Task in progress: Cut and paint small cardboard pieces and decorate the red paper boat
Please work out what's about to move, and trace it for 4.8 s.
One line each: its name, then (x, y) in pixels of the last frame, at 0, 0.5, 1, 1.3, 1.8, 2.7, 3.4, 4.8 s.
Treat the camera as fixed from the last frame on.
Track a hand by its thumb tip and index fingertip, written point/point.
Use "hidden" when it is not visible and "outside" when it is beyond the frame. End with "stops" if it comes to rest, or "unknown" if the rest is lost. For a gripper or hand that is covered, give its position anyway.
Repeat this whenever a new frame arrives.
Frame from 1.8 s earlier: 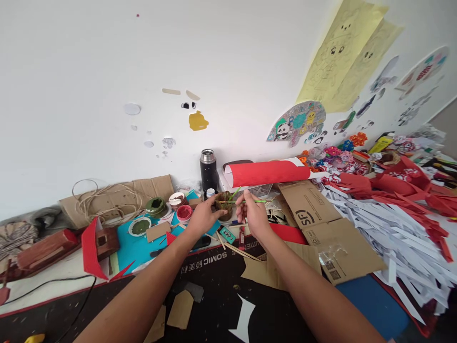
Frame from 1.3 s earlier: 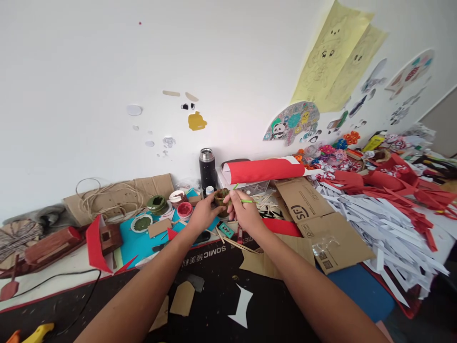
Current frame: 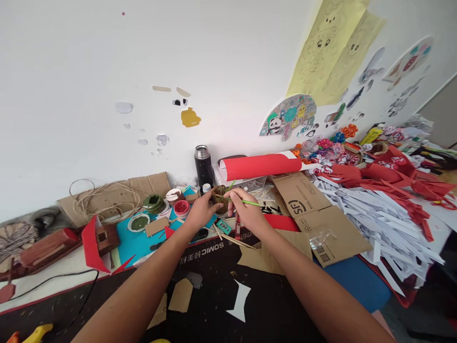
green paintbrush: (241, 200) (239, 203) (239, 209) (236, 208) (234, 206) (260, 202) (233, 240) (225, 248)
left hand: (221, 204)/(221, 188) (221, 204)/(223, 188) (223, 203)/(223, 188) (223, 203)/(223, 188) (222, 203)/(224, 190) (184, 231)/(184, 211) outside (175, 322)/(185, 287)
right hand: (230, 192)/(225, 198) (228, 197)/(223, 206) (227, 203)/(223, 210) (226, 203)/(221, 209) (225, 200)/(219, 205) (249, 192)/(241, 194) (221, 231)/(216, 236) (225, 235)/(217, 245)

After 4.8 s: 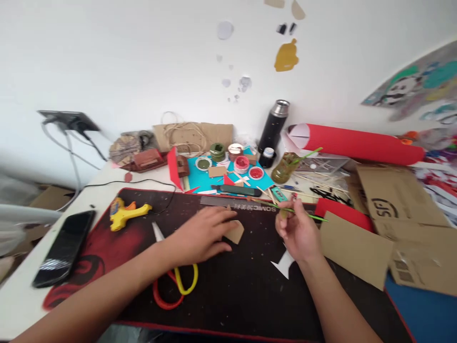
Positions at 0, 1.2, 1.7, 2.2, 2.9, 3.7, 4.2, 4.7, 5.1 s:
green paintbrush: (291, 211) (297, 218) (316, 216) (375, 252) (301, 198) (291, 196) (292, 199) (290, 199) (288, 197)
black desk mat with red edge: (225, 262) (223, 255) (219, 256) (219, 256) (219, 256) (219, 254) stops
left hand: (230, 245)/(240, 226) (233, 318)/(245, 292) unknown
right hand: (298, 198)/(279, 206) (297, 203)/(277, 207) (326, 198)/(304, 209) (390, 227)/(361, 237) (309, 184)/(292, 193) (297, 184)/(283, 193) (299, 188)/(284, 195) (296, 187)/(281, 196) (294, 185)/(279, 194)

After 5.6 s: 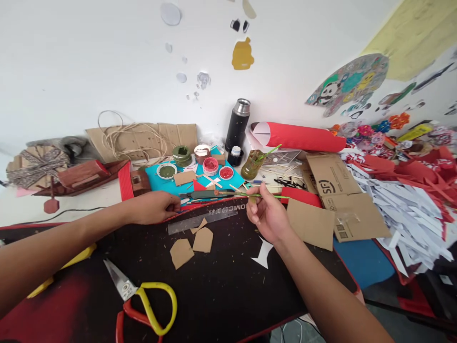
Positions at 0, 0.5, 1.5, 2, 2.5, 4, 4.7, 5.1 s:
green paintbrush: (253, 195) (259, 196) (250, 194) (259, 193) (252, 197) (255, 205) (260, 202) (263, 201)
house-shaped cardboard piece: (181, 252) (181, 252) (181, 252) (181, 252) (181, 252) (198, 239) (206, 222) (207, 226)
left hand: (174, 214)/(172, 216) (179, 216)/(170, 222) (180, 200)/(174, 205) (178, 201)/(174, 205) (180, 184)/(174, 190) (197, 249)/(205, 231) (207, 234)/(213, 217) (193, 195)/(198, 192)
right hand: (263, 182)/(249, 193) (265, 183)/(252, 194) (259, 177)/(246, 190) (266, 179)/(252, 191) (261, 185)/(247, 198) (264, 194)/(249, 204) (269, 191)/(254, 202) (273, 189)/(258, 201)

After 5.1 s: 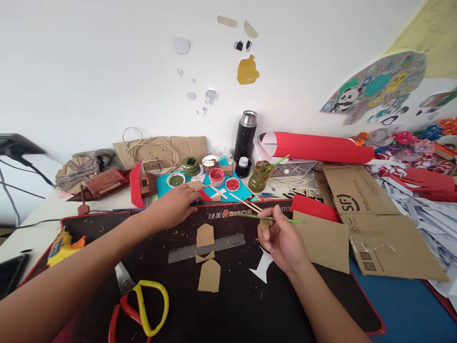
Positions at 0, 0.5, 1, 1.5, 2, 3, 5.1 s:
green paintbrush: (264, 217) (264, 216) (263, 219) (266, 216) (284, 208) (279, 216) (271, 213)
dark green utility knife: hidden (209, 195) (209, 228) stops
left hand: (195, 205)/(201, 202) (201, 193)/(201, 193) (185, 202)/(187, 201) (212, 198)/(215, 198) (247, 201)/(253, 201) unknown
right hand: (274, 204)/(259, 216) (276, 204)/(260, 216) (273, 206)/(259, 218) (277, 204)/(261, 217) (302, 198)/(281, 208) (295, 203)/(271, 215) (287, 201)/(265, 214)

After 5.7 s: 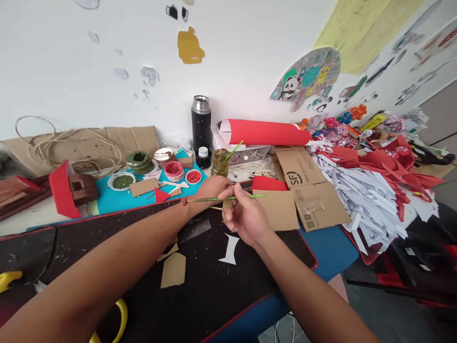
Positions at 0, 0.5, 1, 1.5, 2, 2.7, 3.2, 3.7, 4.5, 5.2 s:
green paintbrush: (223, 199) (230, 201) (232, 200) (233, 206) (186, 205) (153, 216) (161, 220) (164, 225) (117, 247) (191, 213)
right hand: (234, 183)/(219, 199) (236, 188)/(225, 199) (243, 189)/(233, 196) (243, 194)/(233, 201) (180, 187)/(172, 202) (135, 199)/(127, 211) (159, 210)/(144, 212) (176, 208)/(161, 224) (149, 222)/(131, 238) (197, 197)/(189, 209)

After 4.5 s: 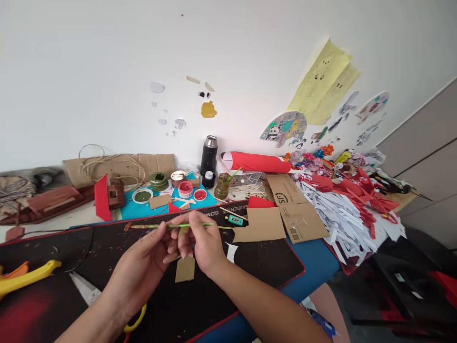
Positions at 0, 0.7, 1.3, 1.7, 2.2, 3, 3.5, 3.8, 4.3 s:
green paintbrush: (170, 226) (209, 213) (187, 178) (169, 166) (167, 168) (165, 170) (162, 171) stops
left hand: (174, 224)/(180, 233) (102, 200)/(111, 198) (151, 192)/(143, 173) (145, 182)/(138, 170) (142, 179)/(139, 169) (148, 182)/(146, 172) (152, 186)/(148, 175) stops
right hand: (192, 210)/(173, 225) (215, 200)/(205, 212) (183, 165)/(181, 181) (163, 156)/(165, 170) (158, 162)/(161, 175) (157, 166)/(159, 176) stops

